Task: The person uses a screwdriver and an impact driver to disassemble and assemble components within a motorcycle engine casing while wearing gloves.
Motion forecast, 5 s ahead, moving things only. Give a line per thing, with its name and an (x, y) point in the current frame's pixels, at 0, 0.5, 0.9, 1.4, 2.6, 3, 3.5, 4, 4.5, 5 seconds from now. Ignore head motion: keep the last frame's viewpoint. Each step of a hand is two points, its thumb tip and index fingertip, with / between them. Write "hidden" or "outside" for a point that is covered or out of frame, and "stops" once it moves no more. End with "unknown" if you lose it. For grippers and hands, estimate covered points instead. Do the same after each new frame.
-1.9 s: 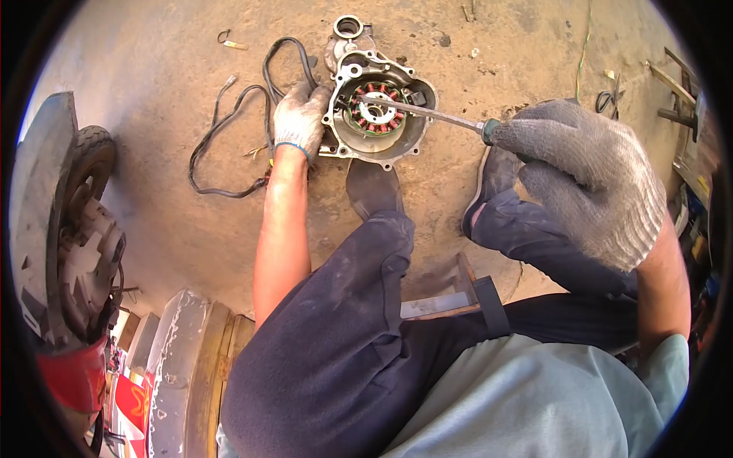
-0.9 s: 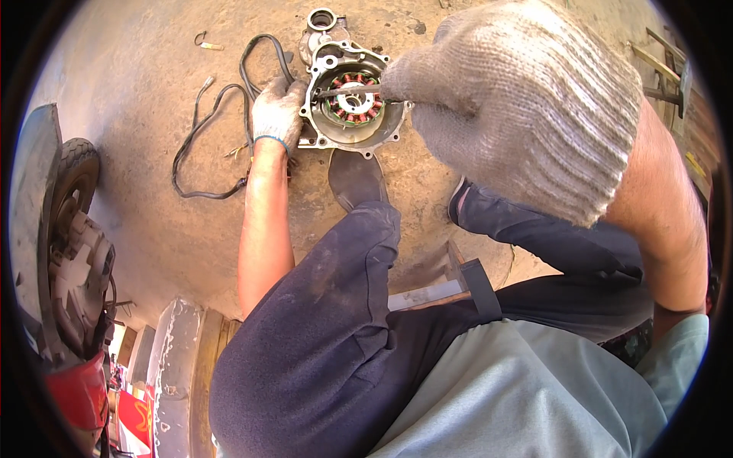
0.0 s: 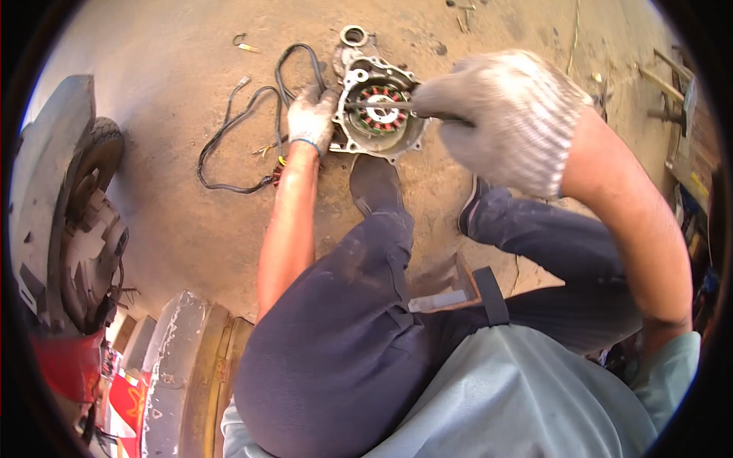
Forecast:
green-handled screwdriver: (403, 105) (462, 113) (489, 144) (432, 183) (405, 139) (403, 137) (407, 138) (402, 140) (400, 137) (386, 146)
metal engine casing with coil: (381, 106) (402, 99) (398, 104) (394, 102) (431, 78) (425, 74) (429, 74) (423, 74) (412, 79) (392, 87)
left hand: (332, 89)/(327, 86) (348, 83)/(352, 81) (342, 84)/(350, 84) (379, 121)/(342, 106) (386, 67)/(391, 47) (389, 76)/(391, 60) (393, 72)/(396, 57) (378, 72)/(383, 57) (358, 85)/(366, 72) (353, 100)/(365, 90)
right hand: (463, 118)/(434, 96) (534, 142)/(513, 112) (569, 177)/(553, 149) (481, 185)/(473, 167) (462, 67)/(447, 69) (456, 61)/(439, 61) (456, 69)/(442, 65) (453, 62)/(442, 65) (437, 74)/(429, 70) (407, 92)/(405, 91)

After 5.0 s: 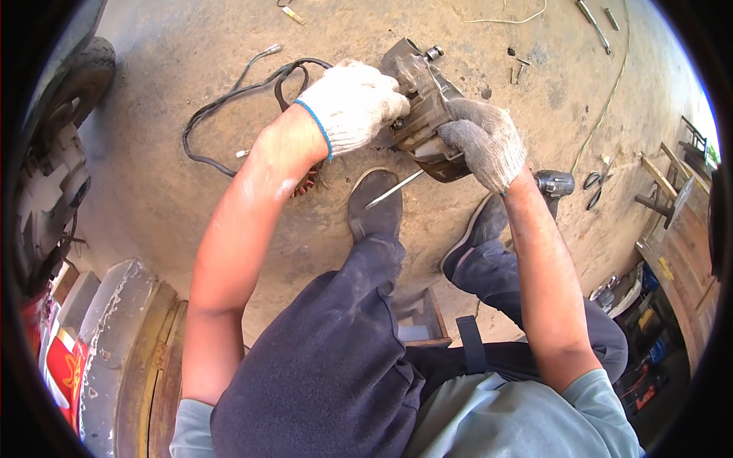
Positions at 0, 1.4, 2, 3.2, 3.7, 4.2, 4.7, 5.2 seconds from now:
green-handled screwdriver: (410, 179) (411, 164) (441, 158) (490, 182) stops
metal engine casing with coil: (428, 114) (398, 111) (401, 111) (409, 119) (407, 121) (405, 120) stops
left hand: (381, 115)/(396, 107) (363, 120)/(363, 115) (364, 124)/(357, 86) (385, 181)/(394, 137) (400, 180)/(389, 136) (383, 178)/(396, 137) (380, 178)/(392, 138) (390, 180)/(401, 138)
right hand: (446, 127)/(440, 123) (455, 126)/(451, 107) (485, 151)/(480, 143) (439, 154)/(438, 146) (442, 144)/(434, 124) (436, 138)/(430, 123) (430, 142)/(422, 116) (432, 142)/(428, 114)

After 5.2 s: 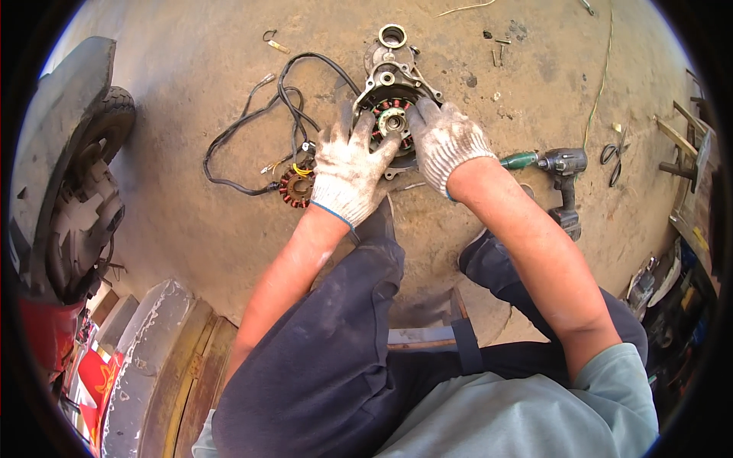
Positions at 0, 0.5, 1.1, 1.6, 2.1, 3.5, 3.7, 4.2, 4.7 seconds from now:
left hand: (393, 180)/(396, 138) (399, 143)/(383, 95) (407, 146)/(387, 91) (394, 147)/(373, 109) (391, 144)/(369, 114) (250, 145)/(241, 134) (263, 146)/(243, 137) (348, 147)/(337, 136) (337, 116)/(327, 110)
right hand: (427, 137)/(420, 112) (432, 136)/(429, 124) (428, 123)/(422, 111) (428, 118)/(427, 113) (426, 117)/(426, 113) (618, 129)/(613, 117) (567, 134)/(564, 120) (495, 56)/(491, 40) (487, 49)/(482, 43)

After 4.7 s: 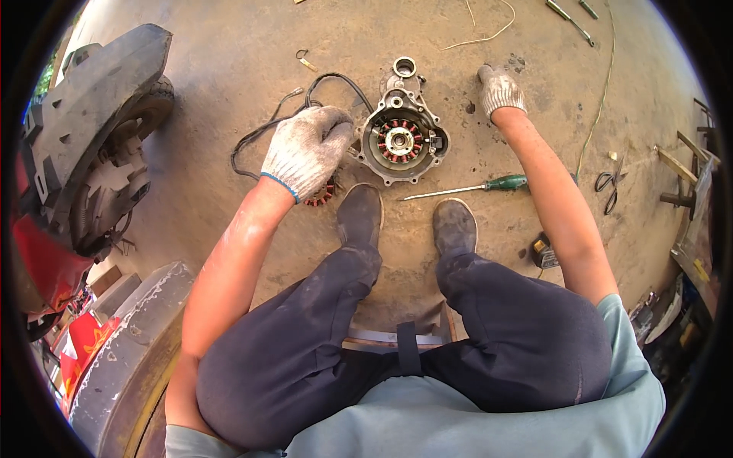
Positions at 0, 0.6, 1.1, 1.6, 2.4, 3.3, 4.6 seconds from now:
small metal bolts: hidden hidden (425, 216) (422, 204) (436, 151) hidden hidden
left hand: (348, 127)/(341, 122) (408, 210)/(403, 199) (422, 235)/(422, 218) (407, 218)/(408, 206) (396, 221)/(393, 213) (382, 200)/(384, 183) (388, 198)/(389, 177)
right hand: (487, 79)/(484, 74) (468, 170)/(461, 161) (435, 222)/(430, 207) (429, 205)/(427, 197) (440, 167)/(443, 156) (433, 161)/(435, 152) (430, 139)/(430, 129)

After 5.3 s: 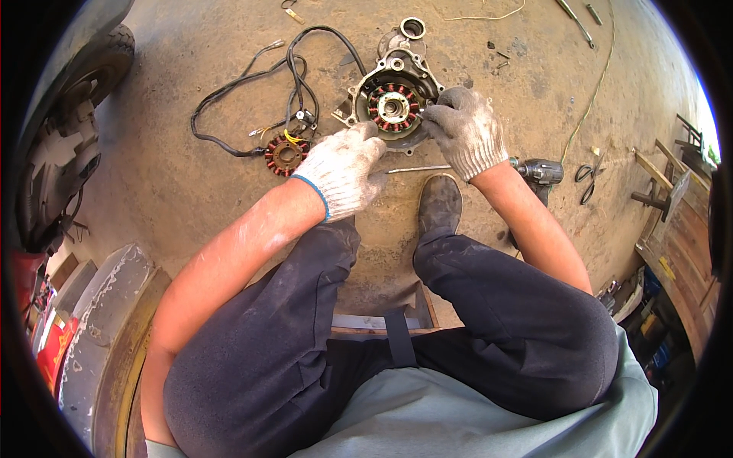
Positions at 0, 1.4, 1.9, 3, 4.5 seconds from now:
copper stator coil with black cable: (287, 155) (287, 155) (287, 155) (287, 155) (246, 172)
left hand: (378, 173)/(379, 147) (378, 181)/(380, 153) (383, 183)/(384, 156) (263, 159)/(262, 141) (245, 191)/(231, 180)
right hand: (430, 124)/(432, 113) (423, 102)/(419, 94) (421, 100)/(415, 92) stops

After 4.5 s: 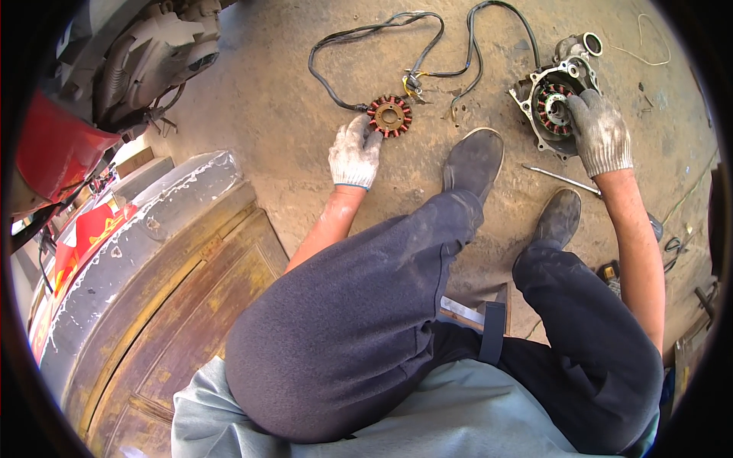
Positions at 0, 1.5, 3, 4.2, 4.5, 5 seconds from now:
left hand: (377, 134)/(364, 119) (369, 123)/(384, 103) (383, 90)/(385, 63) (432, 130)/(438, 113) (443, 141)/(449, 123) (522, 121)/(543, 104)

